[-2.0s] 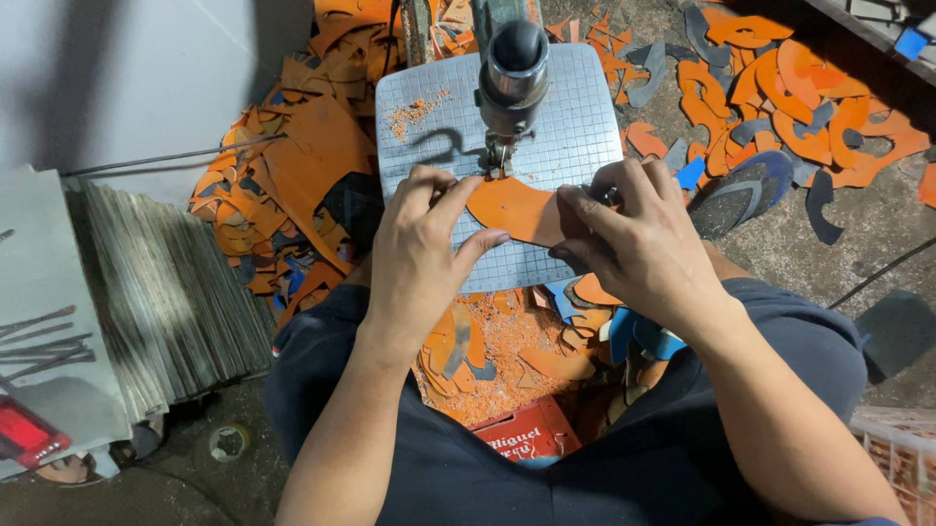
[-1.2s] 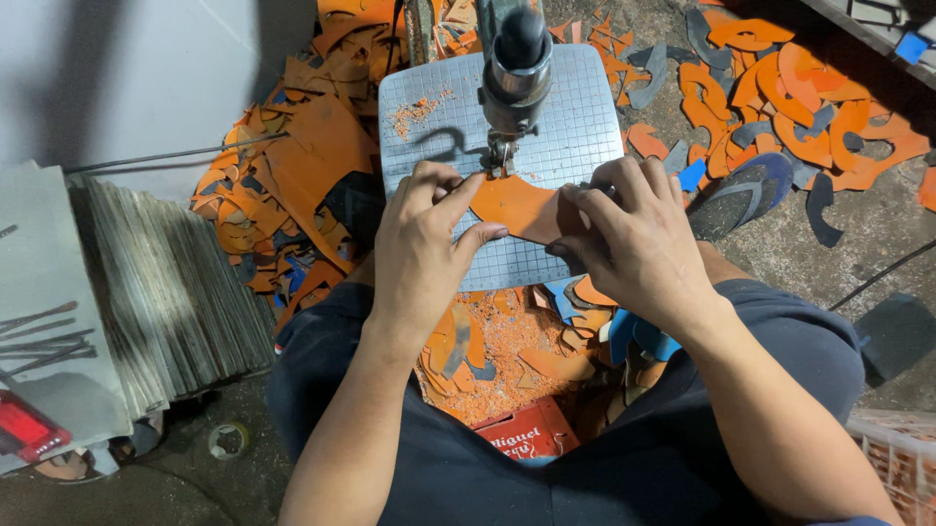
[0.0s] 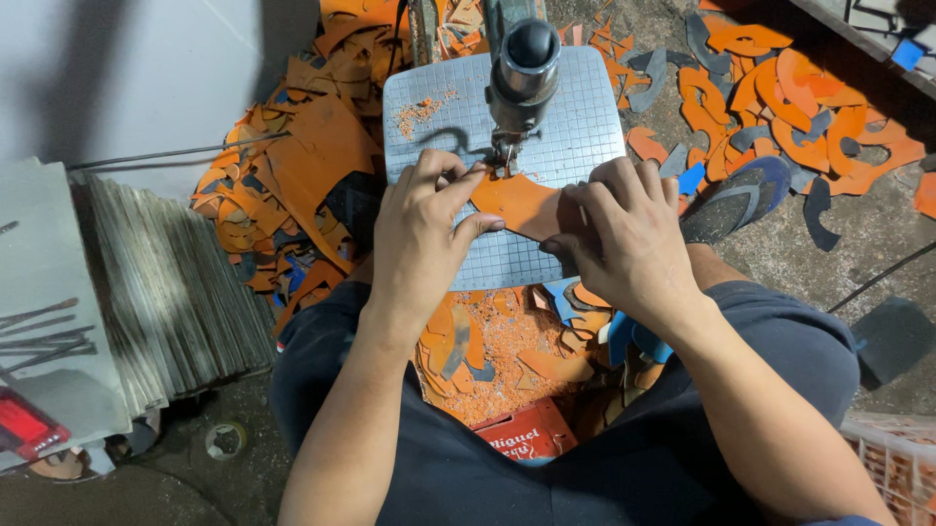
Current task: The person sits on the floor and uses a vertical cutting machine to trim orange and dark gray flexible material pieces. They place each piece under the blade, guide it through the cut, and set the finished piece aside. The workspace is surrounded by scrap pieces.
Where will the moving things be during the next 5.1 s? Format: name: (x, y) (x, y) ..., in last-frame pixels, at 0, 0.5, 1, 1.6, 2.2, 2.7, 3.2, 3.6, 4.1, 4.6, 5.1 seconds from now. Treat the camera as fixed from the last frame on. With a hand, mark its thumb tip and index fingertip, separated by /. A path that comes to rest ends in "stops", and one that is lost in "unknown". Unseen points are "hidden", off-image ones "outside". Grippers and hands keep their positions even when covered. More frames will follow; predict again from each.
left hand: (499, 225)/(481, 171) (497, 221)/(481, 166) (501, 217)/(484, 160) (494, 210)/(482, 155) (487, 203)/(477, 147) (508, 211)/(476, 162) (520, 214)/(479, 157) (518, 212)/(480, 158) (516, 210)/(478, 150) stops
right hand: (565, 244)/(570, 196) (565, 243)/(570, 194) (553, 240)/(568, 192) (545, 239)/(566, 191) (534, 235)/(562, 202) (524, 233)/(567, 206) (528, 232)/(565, 206) (522, 231)/(564, 206) (551, 244)/(574, 206) (557, 235)/(581, 216) (547, 234)/(575, 215)

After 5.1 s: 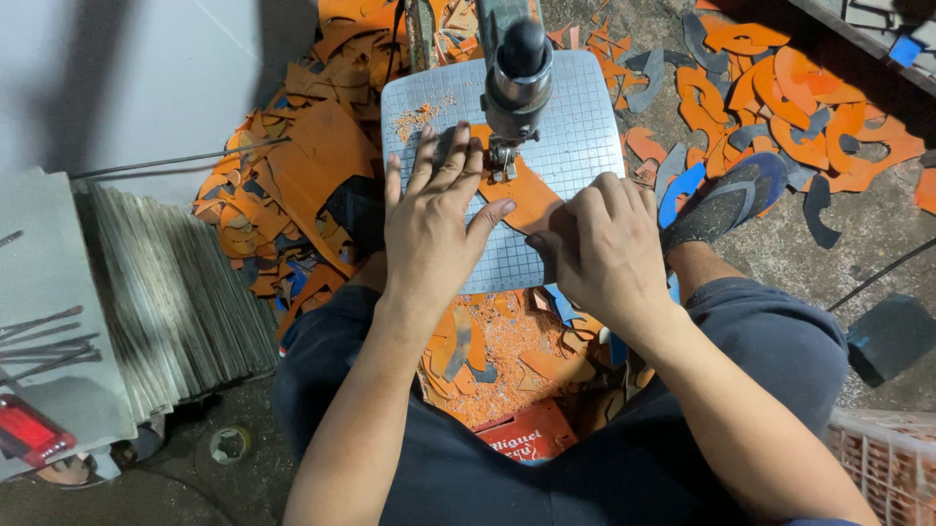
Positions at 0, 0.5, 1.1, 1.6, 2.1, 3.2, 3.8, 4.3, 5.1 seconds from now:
curved orange sheet piece: (524, 194) (523, 190) (524, 191) (525, 192) (526, 189) (520, 188) (516, 191) (511, 177) (504, 169)
left hand: (510, 205)/(477, 152) (505, 202)/(479, 141) (505, 191)/(480, 135) (526, 218)/(481, 153) (523, 211)/(482, 144) (505, 208)/(502, 151) (547, 254)/(483, 164) (534, 250)/(480, 160) (517, 246)/(474, 148)
right hand: (540, 235)/(567, 217) (528, 237)/(561, 223) (524, 234)/(557, 224) (545, 245)/(584, 226) (539, 239)/(574, 227) (508, 232)/(543, 222) (569, 191)/(543, 137) stops

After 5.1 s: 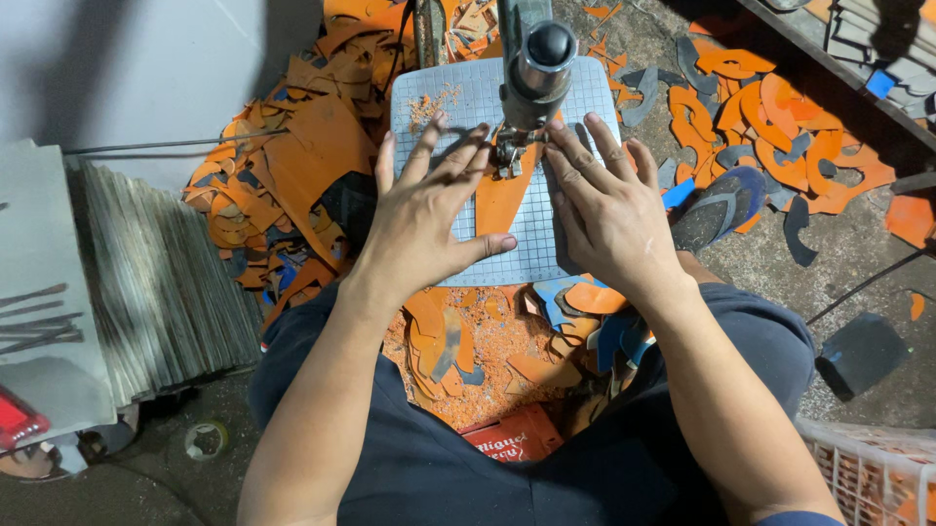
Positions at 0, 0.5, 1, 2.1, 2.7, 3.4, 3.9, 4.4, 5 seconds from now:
curved orange sheet piece: (507, 172) (507, 166) (504, 157) (516, 150) (517, 145) (527, 118) (559, 181) (561, 187) hidden
left hand: (517, 249)/(479, 150) (498, 244)/(481, 152) (483, 235)/(468, 145) (460, 189)/(423, 97) (456, 168)/(403, 78) (454, 114)/(421, 82) (535, 264)/(540, 214) (357, 183)/(299, 134) (459, 231)/(450, 207)
right hand: (565, 203)/(552, 148) (556, 202)/(553, 151) (554, 205)/(553, 150) (550, 232)/(550, 179) (543, 238)/(540, 178) (531, 214)/(541, 155) (568, 231)/(571, 177) (534, 267)/(564, 183) (697, 248)/(695, 228)

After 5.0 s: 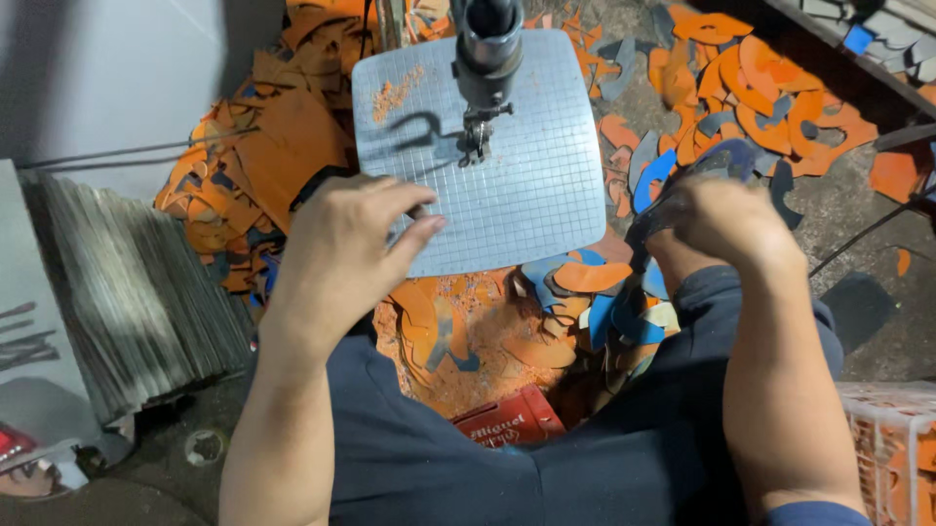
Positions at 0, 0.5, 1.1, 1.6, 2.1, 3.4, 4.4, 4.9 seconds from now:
wavy orange sheet piece: hidden hidden hidden (439, 338) (487, 226) (492, 189) (492, 184) (491, 181)
left hand: (439, 227)/(428, 203) (450, 208)/(415, 230) (400, 158)/(378, 188) (377, 142)/(360, 181) (449, 246)/(431, 204) (453, 217)/(444, 182) (456, 210)/(443, 180) (455, 203)/(437, 181)
right hand: (682, 227)/(680, 207) (452, 326)/(452, 320) (417, 326)/(415, 305) (488, 346)/(472, 330) (541, 246)/(520, 201) (535, 203)/(530, 152) stops

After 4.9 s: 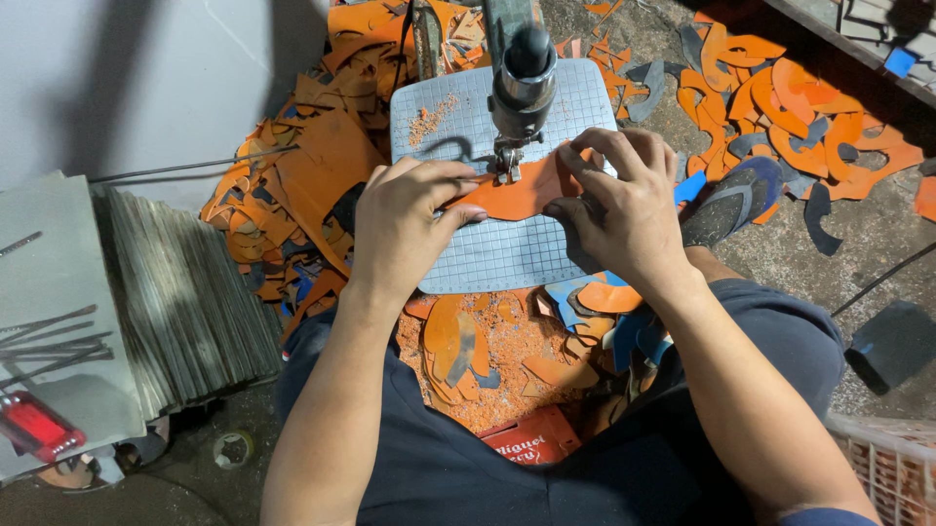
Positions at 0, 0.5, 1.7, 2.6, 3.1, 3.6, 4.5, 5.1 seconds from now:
left hand: (484, 212)/(466, 191) (474, 202)/(456, 179) (500, 207)/(454, 159) (524, 215)/(452, 141) (528, 226)/(461, 128) (520, 226)/(481, 111) (511, 218)/(485, 118) (506, 205)/(479, 97)
right hand: (560, 207)/(559, 161) (550, 211)/(567, 172) (535, 211)/(558, 185) (566, 221)/(574, 174) (554, 228)/(568, 184) (528, 235)/(561, 193) (516, 226)/(555, 196) (494, 222)/(544, 201)

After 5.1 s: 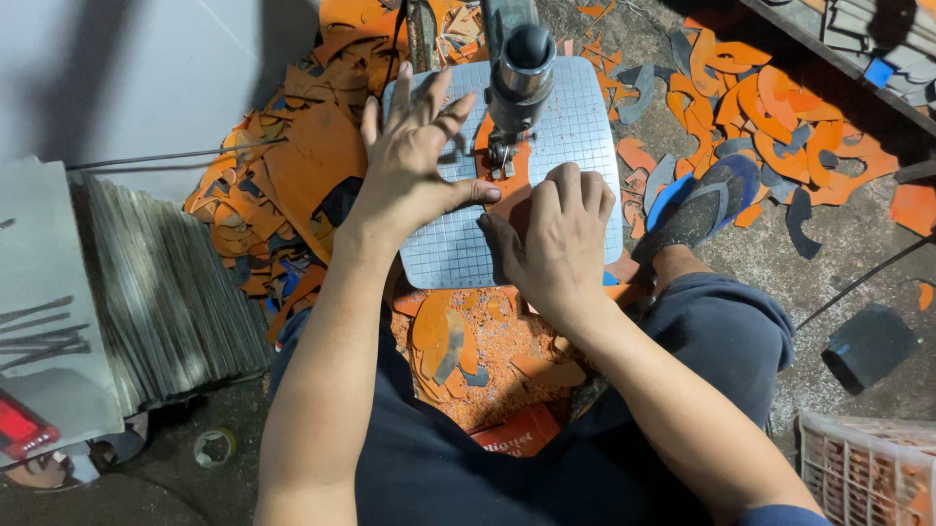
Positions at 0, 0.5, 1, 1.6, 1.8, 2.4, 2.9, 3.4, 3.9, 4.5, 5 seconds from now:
wavy orange sheet piece: (506, 180) (499, 180) (499, 178) (501, 168) (502, 161) (507, 149) (509, 145) (510, 142) (513, 138) (514, 132) (514, 128)
left hand: (498, 205)/(472, 96) (514, 229)/(462, 155) (524, 230)/(475, 168) (516, 226)/(476, 156) (513, 227)/(476, 155) (504, 223)/(467, 156) (499, 216)/(471, 161) (495, 208)/(466, 156) (492, 202)/(465, 157) (488, 195)/(460, 159) (487, 191)/(460, 157)
right hand: (485, 221)/(536, 201) (539, 210)/(549, 176) (541, 194)/(529, 146) (543, 191)/(533, 145) (543, 189)/(535, 144) (545, 191)/(537, 142) (545, 188)/(537, 138) (544, 188)/(537, 130) (546, 188)/(541, 133) (545, 184)/(541, 126) (546, 178)/(540, 122)

